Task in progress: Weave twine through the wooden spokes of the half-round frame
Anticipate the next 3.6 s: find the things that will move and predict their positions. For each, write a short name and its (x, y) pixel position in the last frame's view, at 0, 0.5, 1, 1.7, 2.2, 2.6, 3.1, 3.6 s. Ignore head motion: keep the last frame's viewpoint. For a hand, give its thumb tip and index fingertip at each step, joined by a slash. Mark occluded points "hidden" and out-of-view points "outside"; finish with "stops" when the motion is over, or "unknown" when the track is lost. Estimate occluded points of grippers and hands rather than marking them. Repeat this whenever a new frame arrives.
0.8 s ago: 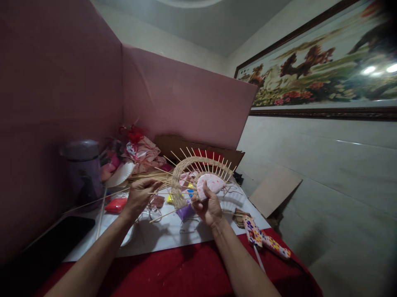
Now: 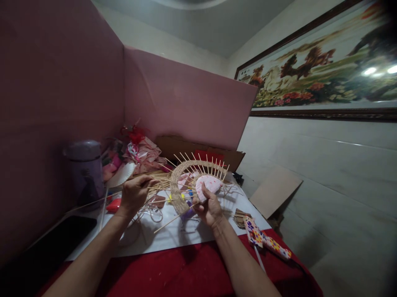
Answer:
half-round woven frame with wooden spokes: (198, 180) (198, 182) (196, 183) (191, 186) (190, 187) (190, 187) (190, 189) (187, 193)
left hand: (157, 181)/(157, 182) (157, 181)/(154, 182) (152, 187)/(148, 192) (160, 184)/(154, 188) (162, 184)/(157, 188) (163, 185)/(159, 192) (158, 182)/(150, 188) (157, 188)/(151, 190)
right hand: (202, 182)/(198, 191) (201, 183)/(200, 193) (201, 185)/(196, 191) (197, 187)/(187, 193) (197, 187)/(185, 193) (196, 188)/(184, 194) (195, 189)/(187, 197) (194, 196)/(188, 200)

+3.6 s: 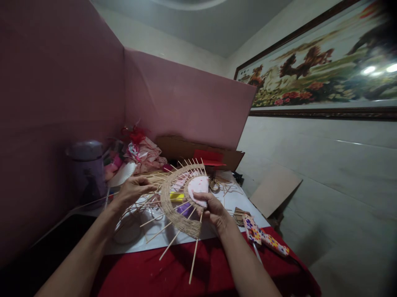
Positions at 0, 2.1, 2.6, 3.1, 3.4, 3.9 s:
half-round woven frame with wooden spokes: (187, 191) (219, 180) (175, 203) (165, 209) (152, 206) (147, 204)
strand of tan twine: (140, 211) (134, 218) (158, 216) (180, 213) (195, 212) (196, 215)
left hand: (157, 187)/(152, 189) (196, 191)/(199, 198) (164, 181)/(167, 182) (157, 186)/(157, 184) (146, 183)/(147, 181) (143, 183)/(142, 183)
right hand: (194, 195)/(188, 198) (191, 189)/(188, 188) unknown

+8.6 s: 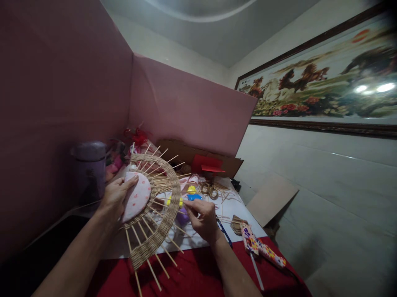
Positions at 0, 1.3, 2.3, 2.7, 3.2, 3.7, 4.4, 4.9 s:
half-round woven frame with wooden spokes: hidden (150, 197) (149, 194) (147, 189) (143, 186) (146, 188) (144, 186) (142, 185)
strand of tan twine: (188, 231) (188, 234) (184, 232) (183, 230) (190, 241) (188, 244) (189, 245) (184, 250)
right hand: (187, 208)/(181, 205) (182, 208)/(180, 208) (182, 214)/(178, 213) (184, 213)/(179, 211) (187, 209)/(183, 211) (177, 217)/(174, 219) (185, 215)/(178, 212) (188, 217)/(186, 219)

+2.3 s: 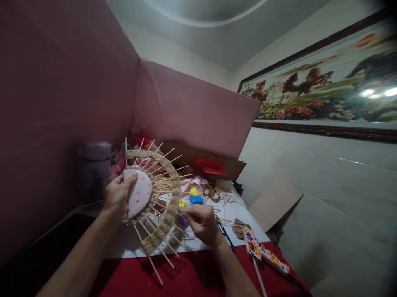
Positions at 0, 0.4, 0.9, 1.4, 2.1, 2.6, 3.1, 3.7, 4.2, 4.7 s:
half-round woven frame with wooden spokes: (152, 194) (150, 189) (146, 187) (149, 188) (147, 186) (145, 185) (150, 179) (156, 172) (152, 168) (154, 167)
strand of tan twine: (186, 233) (185, 231) (192, 242) (190, 246) (191, 246) (186, 251) (187, 250) (187, 246) stops
left hand: (138, 176)/(135, 175) (134, 176)/(130, 175) (130, 178)/(131, 175) (133, 179)/(135, 177) unknown
right hand: (184, 215)/(180, 214) (186, 214)/(182, 212) (189, 210)/(185, 212) (179, 218)/(177, 220) (187, 216)/(180, 213) (191, 218)/(188, 220) (185, 217)/(181, 219) (190, 213)/(186, 213) (186, 214)/(183, 215) (184, 215)/(182, 218)

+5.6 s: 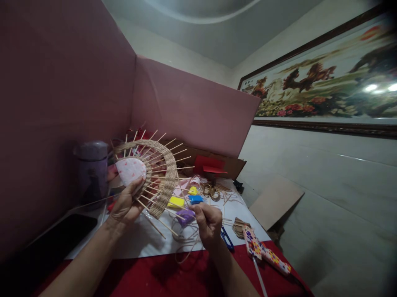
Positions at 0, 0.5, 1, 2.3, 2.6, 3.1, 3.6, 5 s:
half-round woven frame with wooden spokes: (145, 168) (149, 169) (151, 170) (146, 165) (146, 165) (147, 167) (168, 159) (158, 156)
strand of tan twine: (185, 243) (181, 250) (180, 250) (179, 249) (178, 249) (180, 246) (185, 235) (188, 239)
left hand: (145, 181)/(149, 176) (150, 183)/(154, 179) (152, 183)/(156, 180) (151, 182)/(155, 179) (151, 182)/(156, 180) (149, 180)/(153, 176) (169, 170)/(173, 164) (176, 183)/(180, 180)
right hand: (195, 210)/(187, 214) (184, 222)/(175, 215) (180, 220)/(172, 219) (178, 222)/(175, 219) (175, 225)/(172, 220) (187, 229)/(181, 220) (195, 212)/(190, 209) (193, 208)/(191, 209)

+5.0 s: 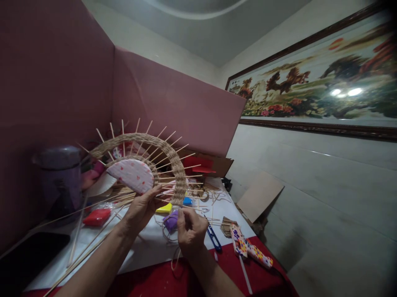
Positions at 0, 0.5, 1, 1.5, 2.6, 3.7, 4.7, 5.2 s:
half-round woven frame with wooden spokes: (141, 162) (138, 161) (139, 160) (136, 155) (129, 153) (149, 158) (153, 162) (152, 162)
strand of tan twine: (175, 249) (175, 250) (175, 249) (183, 244) (185, 238) (185, 240) (187, 238) (188, 232)
left hand: (162, 189)/(166, 186) (159, 188)/(163, 185) (161, 187)/(167, 186) (160, 186)/(167, 187) (153, 184)/(158, 185) (165, 191)/(169, 193) (167, 193)/(171, 197) (165, 193)/(169, 197)
right hand: (180, 215)/(178, 217) (182, 216)/(180, 221) (183, 213)/(180, 215) (187, 204)/(186, 206) (198, 199)/(196, 200) (188, 203)/(187, 204) (192, 200)/(191, 201) (190, 199)/(193, 202)

